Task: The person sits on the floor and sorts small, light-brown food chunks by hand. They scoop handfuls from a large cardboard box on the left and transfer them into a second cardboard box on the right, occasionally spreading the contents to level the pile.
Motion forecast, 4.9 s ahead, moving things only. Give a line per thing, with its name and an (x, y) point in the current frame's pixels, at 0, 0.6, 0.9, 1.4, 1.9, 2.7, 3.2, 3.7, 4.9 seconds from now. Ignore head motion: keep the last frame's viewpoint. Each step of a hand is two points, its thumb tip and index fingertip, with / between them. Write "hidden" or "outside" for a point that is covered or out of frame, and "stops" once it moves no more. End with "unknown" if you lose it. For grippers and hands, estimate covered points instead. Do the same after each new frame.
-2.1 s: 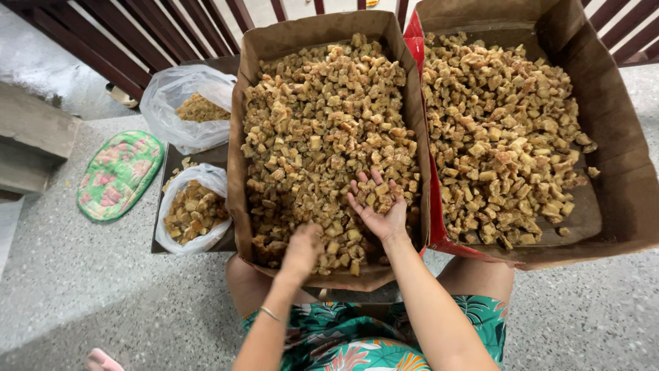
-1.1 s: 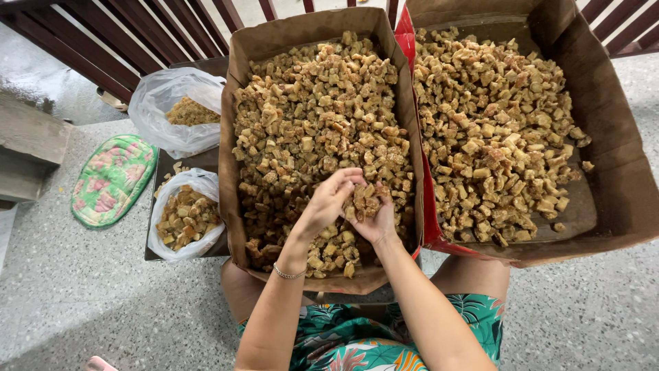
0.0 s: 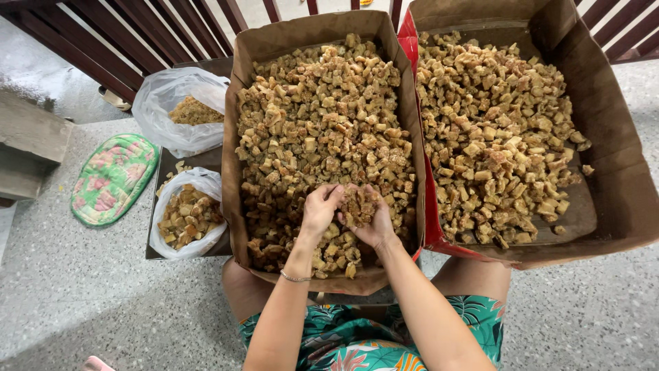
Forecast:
first handful of light-brown food chunks: (358, 206) (360, 208) (358, 209) (359, 213) (368, 204) (442, 164) hidden hidden hidden
left hand: (340, 188)/(340, 186) (350, 185)/(350, 181) (342, 182)/(345, 182) (353, 189)/(351, 183) (347, 177)/(349, 171) (325, 258)/(300, 223) (333, 262)/(308, 229) (346, 243)/(331, 220) (355, 178)/(359, 161)
right hand: (371, 186)/(351, 185) (366, 188)/(352, 186) (367, 185)/(348, 188) (362, 190)/(353, 190) (378, 186)/(369, 182) (467, 144)/(452, 144) (548, 99)/(522, 100) (379, 184)/(367, 183) (387, 179)/(355, 183)

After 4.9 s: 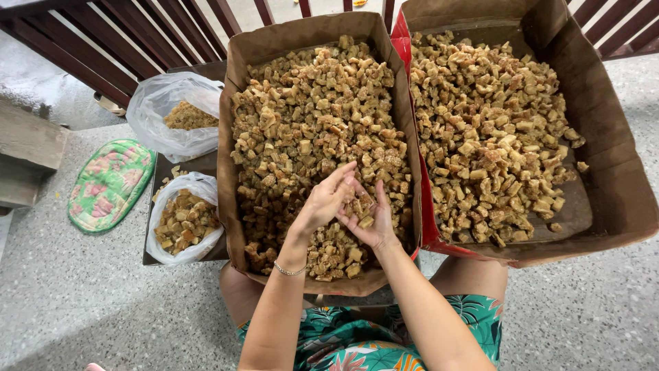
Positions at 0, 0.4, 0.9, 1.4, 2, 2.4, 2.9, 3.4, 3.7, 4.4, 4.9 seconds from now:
left hand: (351, 179)/(354, 162) (329, 206)/(327, 198) (317, 269)/(318, 248) (342, 201)/(342, 193) (316, 186)/(330, 179) (338, 184)/(345, 175) (322, 186)/(321, 170) (350, 182)/(349, 163) (347, 182)/(342, 160) (346, 217)/(335, 211) (324, 207)/(328, 203)
right hand: (383, 180)/(351, 184) (387, 181)/(352, 174) (393, 179)/(366, 173) (386, 180)/(354, 175) (385, 179)/(353, 174) (382, 180)/(348, 177) (378, 181)/(352, 175) stops

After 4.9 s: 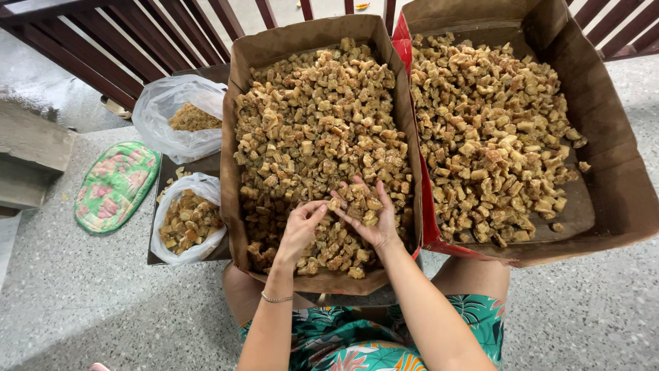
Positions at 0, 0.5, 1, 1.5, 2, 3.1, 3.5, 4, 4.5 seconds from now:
second handful of light-brown food chunks: (361, 203) (365, 202) (375, 203) (369, 201) (368, 200) (441, 158) hidden hidden hidden
third handful of light-brown food chunks: hidden hidden hidden hidden hidden hidden hidden (301, 197) (337, 200)
left hand: (325, 207)/(329, 202) (247, 211)/(251, 208) (170, 228)/(163, 221) (207, 227)/(206, 228) (207, 214)/(199, 205) (257, 176)/(252, 164) (311, 185)/(287, 161) (308, 208)/(304, 184) (336, 204)/(336, 185)
right hand: (381, 182)/(354, 175) (382, 184)/(364, 180) (390, 185)/(373, 180) (383, 182)/(366, 178) (381, 182)/(366, 177) (461, 137)/(445, 133) (472, 132)/(466, 132) (369, 182)/(359, 180) (368, 182)/(344, 178)

